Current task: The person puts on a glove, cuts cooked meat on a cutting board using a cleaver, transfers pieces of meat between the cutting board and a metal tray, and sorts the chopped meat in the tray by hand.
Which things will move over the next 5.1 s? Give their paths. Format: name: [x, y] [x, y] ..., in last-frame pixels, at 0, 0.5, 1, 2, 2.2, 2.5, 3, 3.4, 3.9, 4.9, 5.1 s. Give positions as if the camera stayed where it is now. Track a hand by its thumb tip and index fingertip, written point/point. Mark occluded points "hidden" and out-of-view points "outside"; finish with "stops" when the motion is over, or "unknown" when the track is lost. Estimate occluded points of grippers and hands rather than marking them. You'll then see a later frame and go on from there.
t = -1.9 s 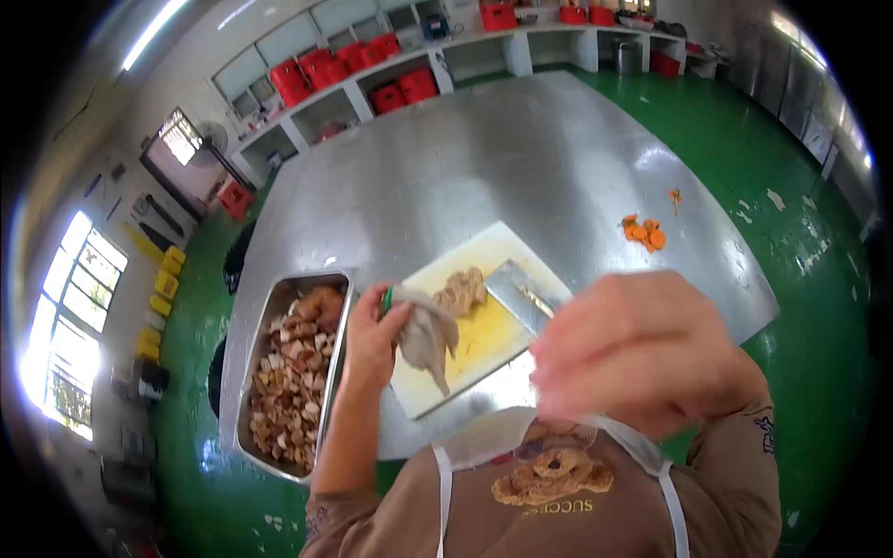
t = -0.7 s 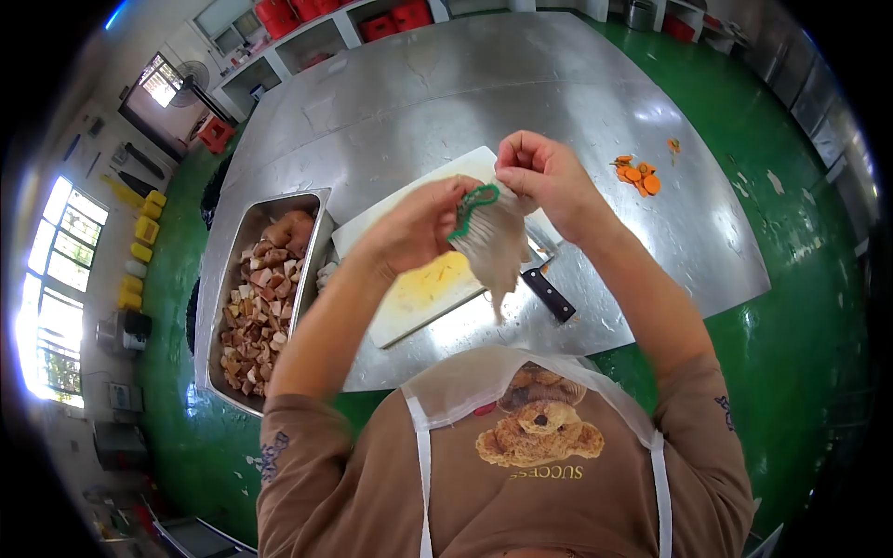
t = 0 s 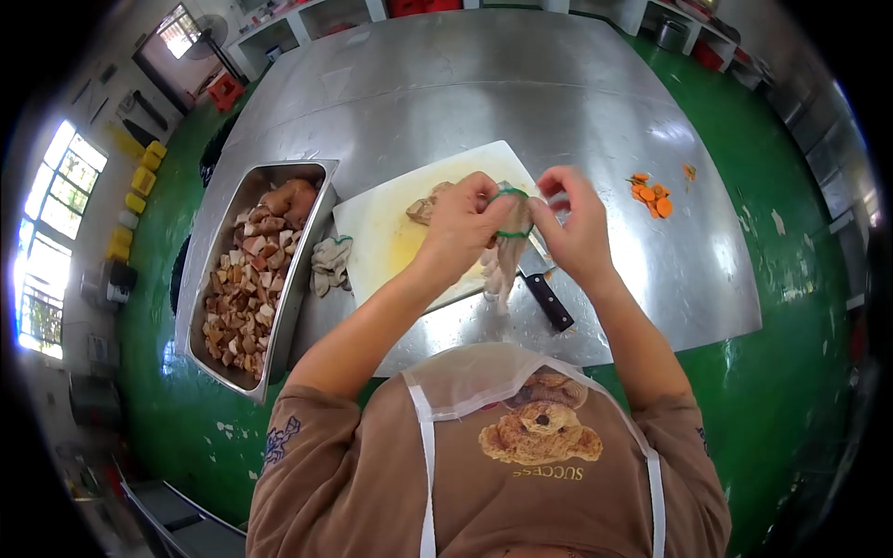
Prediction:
white knit glove with green cuff: [508, 237] [503, 242] [500, 246] [558, 213] [560, 209] [563, 203] [561, 226] [562, 219] [551, 233] [528, 223] [525, 218]
left hand: [511, 195]/[502, 207] [517, 205]/[510, 201] [537, 274]/[534, 266] [538, 250]/[533, 230] [543, 246]/[548, 227] [530, 231]/[539, 221] [541, 273]/[547, 263] [537, 254]/[527, 233] [491, 169]/[488, 164] [564, 256]/[562, 261] [575, 262]/[574, 266]
right hand: [536, 202]/[543, 194] [500, 247]/[500, 240] [510, 229]/[499, 226] [561, 176]/[538, 176] [570, 168]/[552, 184] [573, 173]/[569, 166] [562, 175]/[524, 191] [562, 161]/[511, 188] [548, 176]/[501, 198] [530, 231]/[508, 233] [513, 193]/[498, 195]

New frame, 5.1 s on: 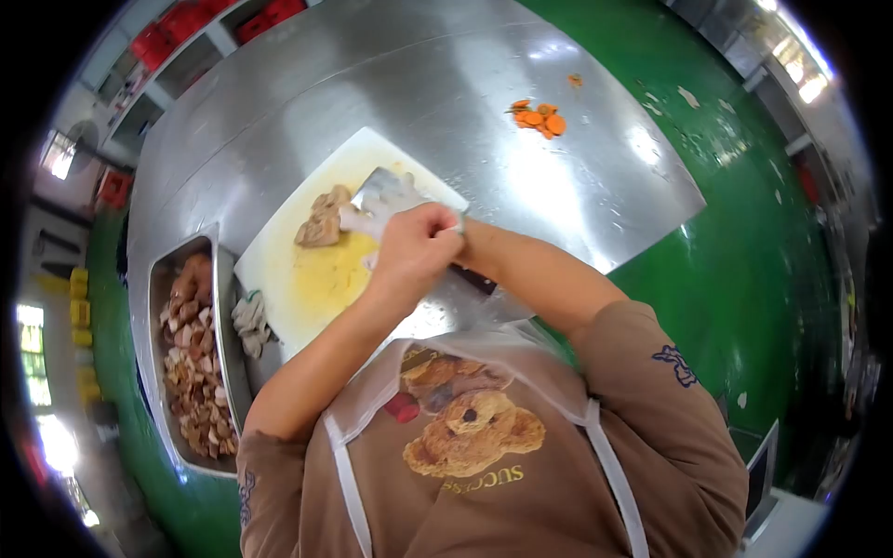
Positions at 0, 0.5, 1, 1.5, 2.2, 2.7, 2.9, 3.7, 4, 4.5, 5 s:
cleaver with black handle: [386, 191] [386, 191] [395, 184] [329, 209] [300, 254] [307, 245] [308, 235] [323, 230] [349, 244] [323, 281] [299, 235]
pale piece of cooked meat: [324, 219] [324, 219] [330, 217] [351, 227] [340, 257] [346, 248] [347, 249] [339, 257] [336, 273] [336, 243] [327, 261]
left hand: [453, 235]/[455, 239] [328, 261]/[321, 238] [324, 250]/[318, 196] [370, 248]/[330, 208] [326, 273]/[320, 264] [347, 267]/[340, 259] [346, 268]/[342, 260] [352, 285]/[338, 268] [349, 303]/[330, 295] [343, 300]/[337, 295] [342, 286]/[320, 273]
right hand: [370, 187]/[361, 194] [423, 242]/[421, 202] [454, 248]/[450, 216] [374, 237]/[384, 222] [389, 283]/[400, 277] [390, 279]/[393, 259] [373, 263]/[383, 260] [398, 246]/[412, 247] [430, 259]/[439, 260] [404, 278]/[415, 275] [365, 251]/[377, 258]

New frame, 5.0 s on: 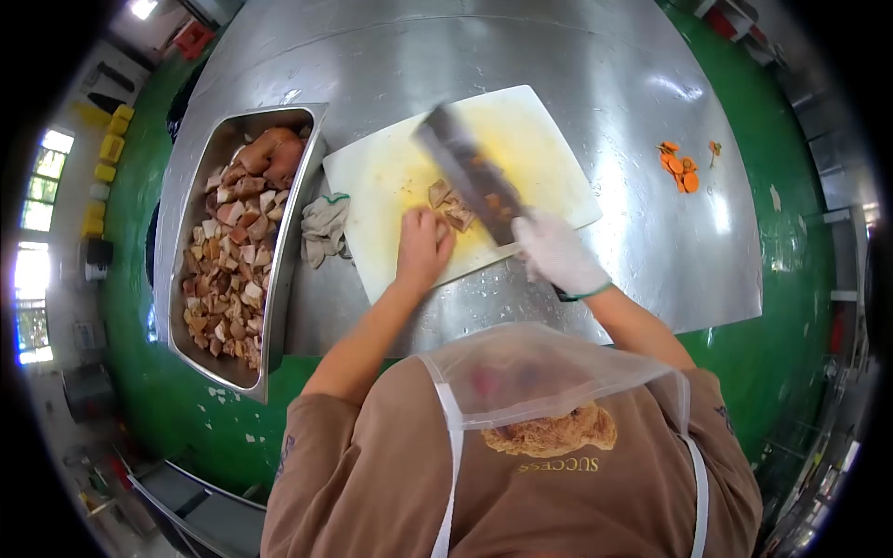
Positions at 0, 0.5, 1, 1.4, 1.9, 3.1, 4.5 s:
cleaver with black handle: [474, 174] [496, 204] [351, 199] [237, 170] [506, 183] [524, 178] [518, 177]
pale piece of cooked meat: [452, 204] [488, 192] [331, 194] hidden hidden hidden hidden
curved brown skin-on meat piece: [272, 153] [272, 153] [272, 153] [272, 153] [292, 151] [467, 189] [467, 189]
large tan bony meat piece: hidden hidden hidden hidden hidden [289, 151] [305, 117]
left hand: [454, 236]/[438, 212] [504, 214]/[489, 174] [355, 205]/[316, 180] [200, 271]/[180, 270] [265, 136]/[244, 148] [283, 190]/[288, 172] [267, 125]/[272, 114]
right hand: [520, 222]/[521, 232] [510, 247]/[510, 252] [368, 243]/[380, 240] [272, 213]/[290, 202] [533, 234]/[542, 237] [545, 229]/[546, 230] [546, 232]/[552, 233]

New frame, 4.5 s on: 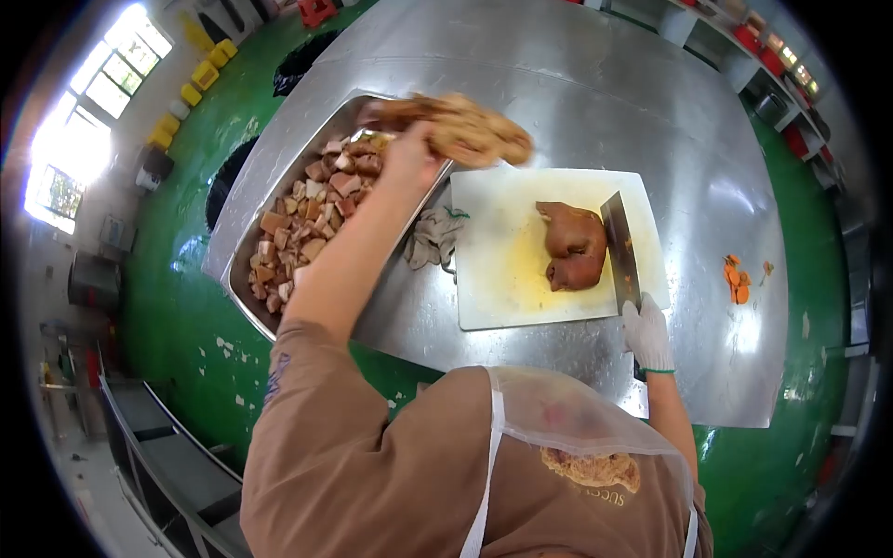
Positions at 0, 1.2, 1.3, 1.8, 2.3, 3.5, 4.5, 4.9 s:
cleaver with black handle: [621, 254] [622, 251] [623, 252] [637, 255] [644, 270] [644, 273] [653, 277] [632, 260]
large tan bony meat piece: [458, 130] [524, 213] stops
reddish-brown meat chunk: hidden [333, 133] [316, 122] [509, 141] [606, 209] stops
left hand: [433, 121]/[437, 113] [314, 104]/[311, 95] [295, 93]/[289, 87] [470, 101]/[472, 104] [477, 115]/[476, 101] [382, 186]/[388, 199] [223, 196]/[220, 191] [281, 268]/[283, 262]
right hand: [630, 306]/[632, 309] [630, 300]/[630, 310] [631, 301]/[632, 305] [635, 301]/[636, 306] [639, 313]/[639, 317] [641, 316]/[639, 320] [642, 315]/[656, 306] [620, 296]/[636, 288]

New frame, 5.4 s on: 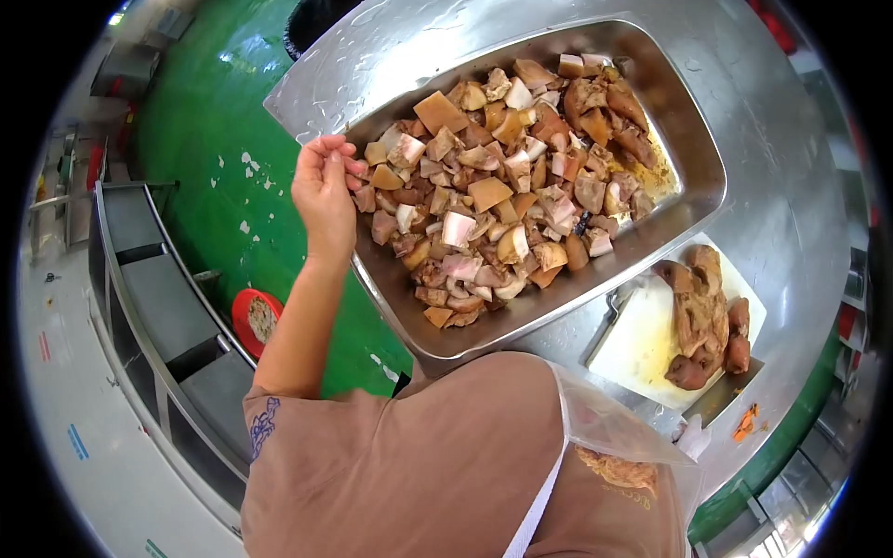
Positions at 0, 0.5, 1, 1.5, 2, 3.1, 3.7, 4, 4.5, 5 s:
small skin-on meat chunk: hidden hidden [554, 133] [558, 142] [592, 151] [645, 328] stops
long brown meat strip: [621, 117] [621, 117] [621, 117] [621, 117] [621, 117] [602, 95] [737, 269] [677, 314] stops
left hand: [334, 149]/[342, 139] [321, 156]/[325, 140] [599, 215]/[642, 184] [541, 142]/[564, 121] [621, 184]/[643, 173] [613, 101]/[635, 100] [765, 267]/[762, 241] [673, 204]/[685, 173] [590, 112]/[604, 103] outside

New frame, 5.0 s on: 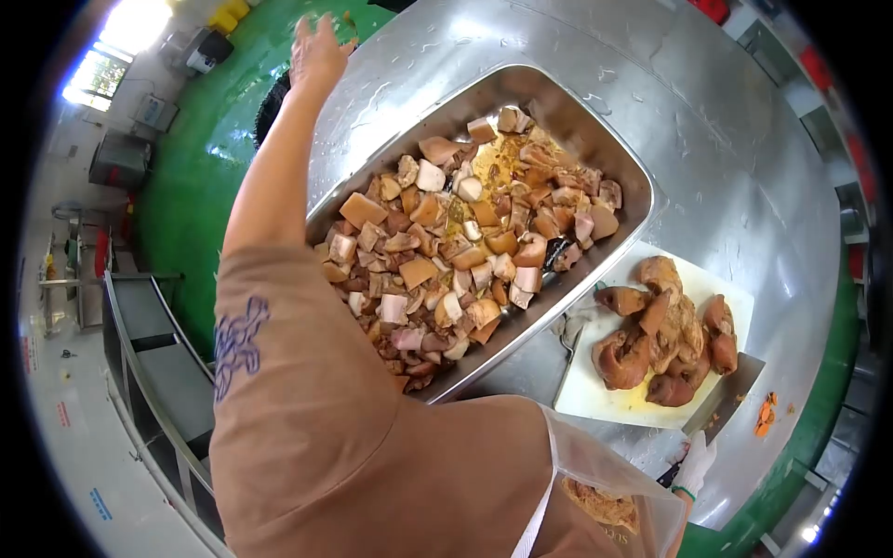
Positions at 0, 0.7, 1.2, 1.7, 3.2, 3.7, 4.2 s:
dark piece of spice bark: [555, 252] [555, 252] [555, 252] [555, 252] hidden [328, 58] hidden
left hand: [353, 26]/[346, 12] [449, 184]/[449, 178] [326, 49]/[315, 25] [536, 240]/[537, 234] [520, 251]/[519, 235] [325, 48]/[320, 52] [439, 278]/[438, 215]

